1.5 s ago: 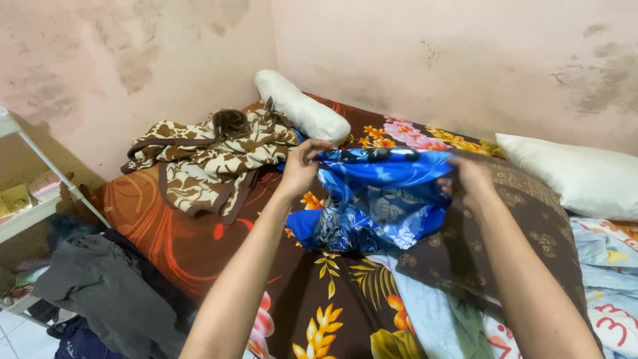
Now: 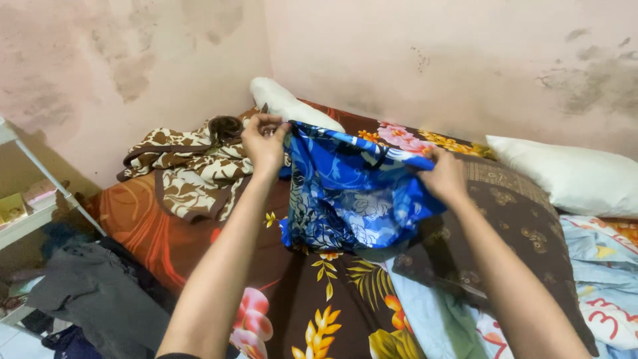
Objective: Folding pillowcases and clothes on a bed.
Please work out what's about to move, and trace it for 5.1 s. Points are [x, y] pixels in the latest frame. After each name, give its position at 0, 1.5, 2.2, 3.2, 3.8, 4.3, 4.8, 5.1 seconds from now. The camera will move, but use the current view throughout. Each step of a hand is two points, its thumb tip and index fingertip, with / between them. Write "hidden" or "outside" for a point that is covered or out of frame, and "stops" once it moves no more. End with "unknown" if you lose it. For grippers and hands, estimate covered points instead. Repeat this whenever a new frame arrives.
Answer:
blue floral pillowcase: [354, 189] [347, 218] [346, 194] [344, 161] [349, 161] [345, 146] [361, 203] [364, 214]
left hand: [288, 124]/[278, 119] [358, 147]/[356, 145] [314, 113]/[322, 104] [282, 108]/[267, 89] [275, 107]/[266, 99] [280, 117]/[273, 103] [307, 192]/[305, 184] [314, 212]/[305, 197]
right hand: [414, 171]/[425, 164] [368, 143]/[367, 138] [372, 212]/[373, 203] [424, 117]/[415, 123] [429, 88]/[412, 96] [431, 94]/[411, 94] [432, 167]/[435, 175] [431, 179]/[424, 183]

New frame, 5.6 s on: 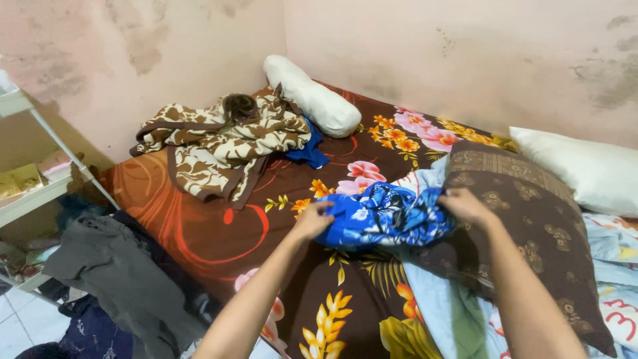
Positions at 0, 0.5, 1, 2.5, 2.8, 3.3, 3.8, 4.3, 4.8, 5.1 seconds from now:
blue floral pillowcase: [386, 216] [375, 243] [370, 266] [369, 273] [371, 282] [374, 286] [376, 292] [360, 285] [348, 288] [353, 290]
left hand: [332, 217]/[331, 202] [330, 281]/[330, 271] [325, 330]/[325, 317] [355, 316]/[346, 307] [359, 338]/[349, 318] [324, 252]/[320, 247] [325, 228]/[326, 234] [300, 212]/[300, 206] [289, 239]/[284, 251] [289, 254]/[279, 256]
right hand: [439, 198]/[438, 204] [428, 270]/[434, 265] [437, 325]/[438, 312] [416, 303]/[407, 299] [416, 318]/[417, 315] [411, 253]/[410, 249] [400, 251]/[399, 240] [400, 227]/[407, 233] [374, 244]/[392, 233] [383, 250]/[401, 252]

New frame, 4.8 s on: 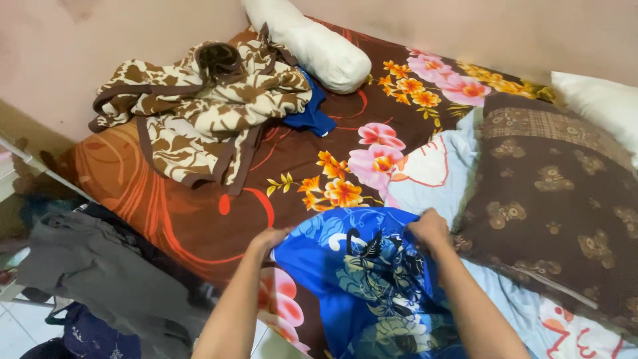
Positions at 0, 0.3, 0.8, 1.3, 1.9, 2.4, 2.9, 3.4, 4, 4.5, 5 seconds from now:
blue floral pillowcase: [371, 281] [375, 279] [369, 249] [366, 260] stops
left hand: [296, 228]/[291, 240] [297, 243]/[285, 244] [261, 178]/[256, 180] [287, 210]/[281, 202] [334, 262]/[317, 231] [387, 306]/[379, 268] [426, 280]/[422, 241] [521, 265]/[529, 222] [522, 269]/[536, 227] [520, 267]/[533, 227] [494, 247]/[501, 239]
right hand: [402, 233]/[420, 215] [409, 235]/[428, 235] [424, 155]/[427, 156] [396, 180]/[406, 161] [403, 230]/[408, 209] [415, 266]/[414, 244] [454, 247]/[453, 227] [601, 247]/[609, 229] [615, 258]/outside [609, 258]/outside outside

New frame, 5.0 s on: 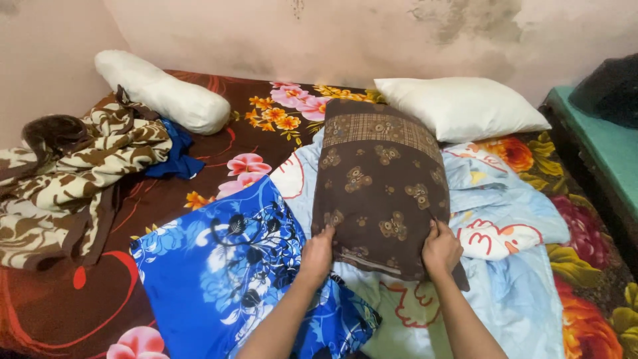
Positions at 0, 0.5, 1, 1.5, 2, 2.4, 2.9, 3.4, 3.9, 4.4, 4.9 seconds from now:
brown teddy bear print pillow: [382, 187] [397, 212] [407, 231] [406, 236] [409, 240] [407, 236] [409, 240] [415, 243] [434, 252] [432, 272] [434, 283]
left hand: [330, 238]/[334, 229] [370, 288]/[368, 287] [393, 331]/[387, 324] [395, 318]/[385, 305] [379, 269]/[358, 225] [384, 271]/[343, 226] [377, 273]/[344, 237] [374, 279]/[343, 250] [340, 275]/[362, 291] [362, 336]/[373, 342] [377, 351]/outside
right hand: [434, 220]/[436, 216] [485, 236]/[486, 239] [501, 256]/[502, 260] [487, 258]/[492, 255] [461, 217]/[475, 214] [446, 209]/[482, 205] [446, 219]/[478, 220] [464, 211]/[484, 214] [480, 203]/[488, 206] [471, 215]/[479, 216] [457, 232]/[471, 228]

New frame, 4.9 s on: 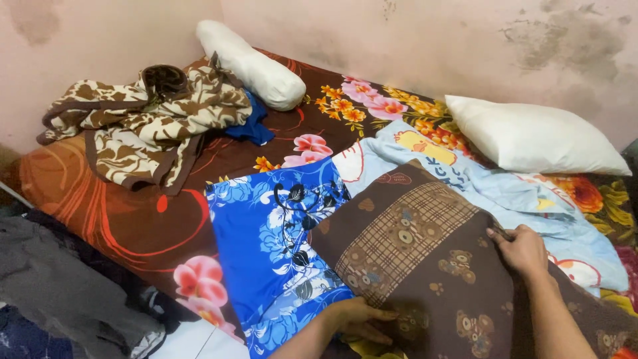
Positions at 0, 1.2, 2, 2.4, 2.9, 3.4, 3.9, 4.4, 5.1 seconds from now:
blue floral pillowcase: [284, 249] [284, 249] [284, 249] [276, 238] [283, 225] [282, 212] [273, 201] stops
brown teddy bear print pillow: [454, 279] [442, 261] [437, 261] [433, 268] [412, 273] [404, 266] [386, 264] [380, 252] [381, 251]
left hand: [394, 312]/[388, 328] [317, 258]/[322, 257] [308, 270]/[303, 246] [293, 238]/[294, 231] [300, 182]/[296, 186] [295, 166]/[293, 163] [311, 199]/[309, 196] [306, 206]/[309, 200] [316, 178]/[311, 180]
right hand: [487, 232]/[501, 233] [388, 201]/[404, 184] [404, 197]/[407, 194] [408, 200]/[412, 200] [393, 215]/[396, 214] [370, 212]/[373, 209] [344, 211]/[347, 212] [337, 203]/[358, 173] [337, 206]/[356, 196]

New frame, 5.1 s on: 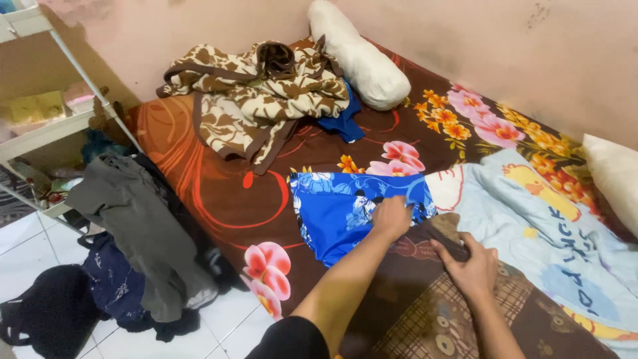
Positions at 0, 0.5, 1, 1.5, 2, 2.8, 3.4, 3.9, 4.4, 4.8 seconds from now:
blue floral pillowcase: [356, 209] [369, 208] [368, 214] [363, 215] [361, 210] [376, 209] [364, 214] [372, 209] stops
brown teddy bear print pillow: [478, 319] [484, 331] [476, 326] [474, 325] [479, 329] [494, 349] [489, 350] [504, 335] [498, 337] [501, 331]
left hand: [413, 205]/[405, 204] [447, 202]/[449, 190] [445, 219]/[477, 203] [431, 234]/[432, 227] [433, 223]/[438, 212] [467, 218]/[440, 205] [375, 214]/[377, 211] [372, 223]/[378, 217] [350, 269]/[363, 245] [347, 265]/[347, 244]
right hand: [434, 247]/[459, 240] [426, 246]/[446, 244] [428, 249]/[437, 238] [426, 248]/[436, 232] [423, 249]/[438, 235] [433, 242]/[437, 237] [428, 240]/[436, 236] [472, 222]/[471, 219] [459, 228]/[465, 231] [457, 234]/[462, 231]

